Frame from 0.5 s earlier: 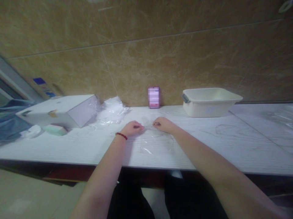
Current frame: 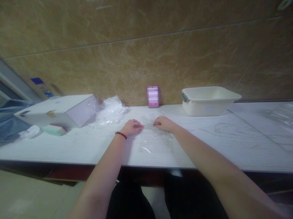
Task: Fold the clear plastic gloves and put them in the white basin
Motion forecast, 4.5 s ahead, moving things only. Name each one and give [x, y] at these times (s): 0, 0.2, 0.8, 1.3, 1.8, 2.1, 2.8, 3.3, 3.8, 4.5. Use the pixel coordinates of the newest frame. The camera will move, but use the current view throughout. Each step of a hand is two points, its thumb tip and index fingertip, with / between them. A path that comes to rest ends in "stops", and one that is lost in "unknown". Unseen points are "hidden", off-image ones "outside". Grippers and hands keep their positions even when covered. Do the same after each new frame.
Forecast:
clear plastic glove: [153, 136] [153, 136] [153, 135] [154, 136] [154, 136] [153, 136] [154, 136] [155, 139] [157, 142] [156, 146]
left hand: [142, 129]/[143, 127] [141, 129]/[143, 126] [142, 126]/[143, 124] [142, 129]/[143, 125] [140, 131]/[141, 126] [140, 129]/[140, 126] [142, 128]/[143, 124] [143, 132]/[145, 128] [149, 161]/[152, 145] [144, 155]/[147, 149]
right hand: [156, 125]/[153, 126] [157, 125]/[153, 127] [152, 123]/[151, 123] [153, 126]/[153, 123] [155, 126]/[155, 123] [157, 120]/[156, 118] [170, 138]/[166, 129] [169, 153]/[165, 147] [167, 148]/[165, 148] [168, 150]/[159, 148]

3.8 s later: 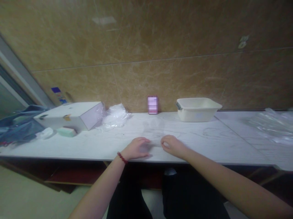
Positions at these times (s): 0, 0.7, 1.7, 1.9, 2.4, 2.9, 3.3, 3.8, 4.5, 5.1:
clear plastic glove: [155, 141] [154, 143] [153, 131] [153, 131] [153, 131] [152, 131] [152, 131] [153, 131] [152, 132] [155, 131]
left hand: [149, 155]/[151, 143] [145, 150]/[147, 145] [146, 127]/[145, 129] [145, 127]/[144, 128] [143, 125]/[142, 123] [142, 132]/[138, 129] [140, 136]/[141, 133] [150, 128]/[151, 126] [152, 136]/[148, 128] [154, 129]/[154, 124]
right hand: [163, 145]/[162, 146] [164, 147]/[157, 146] [163, 128]/[163, 129] [163, 128]/[163, 129] [163, 129]/[163, 125] [163, 130]/[162, 125] [163, 129]/[163, 125] [155, 124]/[154, 123] [153, 134]/[156, 126] [157, 128]/[158, 123]

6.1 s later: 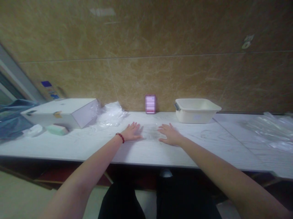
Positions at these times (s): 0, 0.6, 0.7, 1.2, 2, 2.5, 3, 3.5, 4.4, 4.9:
clear plastic glove: [151, 132] [150, 132] [151, 134] [143, 133] [143, 139] [145, 142] [145, 140] [147, 138] [144, 131] [143, 132]
left hand: [141, 137]/[140, 126] [151, 140]/[151, 132] [149, 135]/[151, 134] [139, 124]/[143, 124] [137, 136]/[141, 132] [131, 133]/[138, 135] [137, 138]/[140, 128] [137, 136]/[141, 134] [135, 139]/[138, 126] [135, 141]/[138, 127]
right hand: [160, 140]/[157, 131] [157, 137]/[156, 137] [155, 133]/[154, 131] [151, 134]/[150, 134] [152, 134]/[149, 135] [154, 139]/[155, 138] [156, 137]/[157, 137] [154, 135]/[155, 134] [150, 137]/[148, 135] [150, 136]/[152, 135]

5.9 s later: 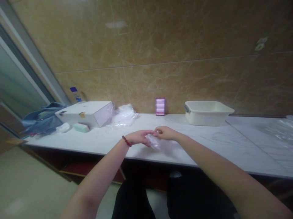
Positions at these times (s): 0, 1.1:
clear plastic glove: [153, 141] [161, 146]
left hand: [151, 145]/[158, 134] [152, 140]/[161, 127]
right hand: [154, 136]/[155, 135] [162, 142]/[163, 143]

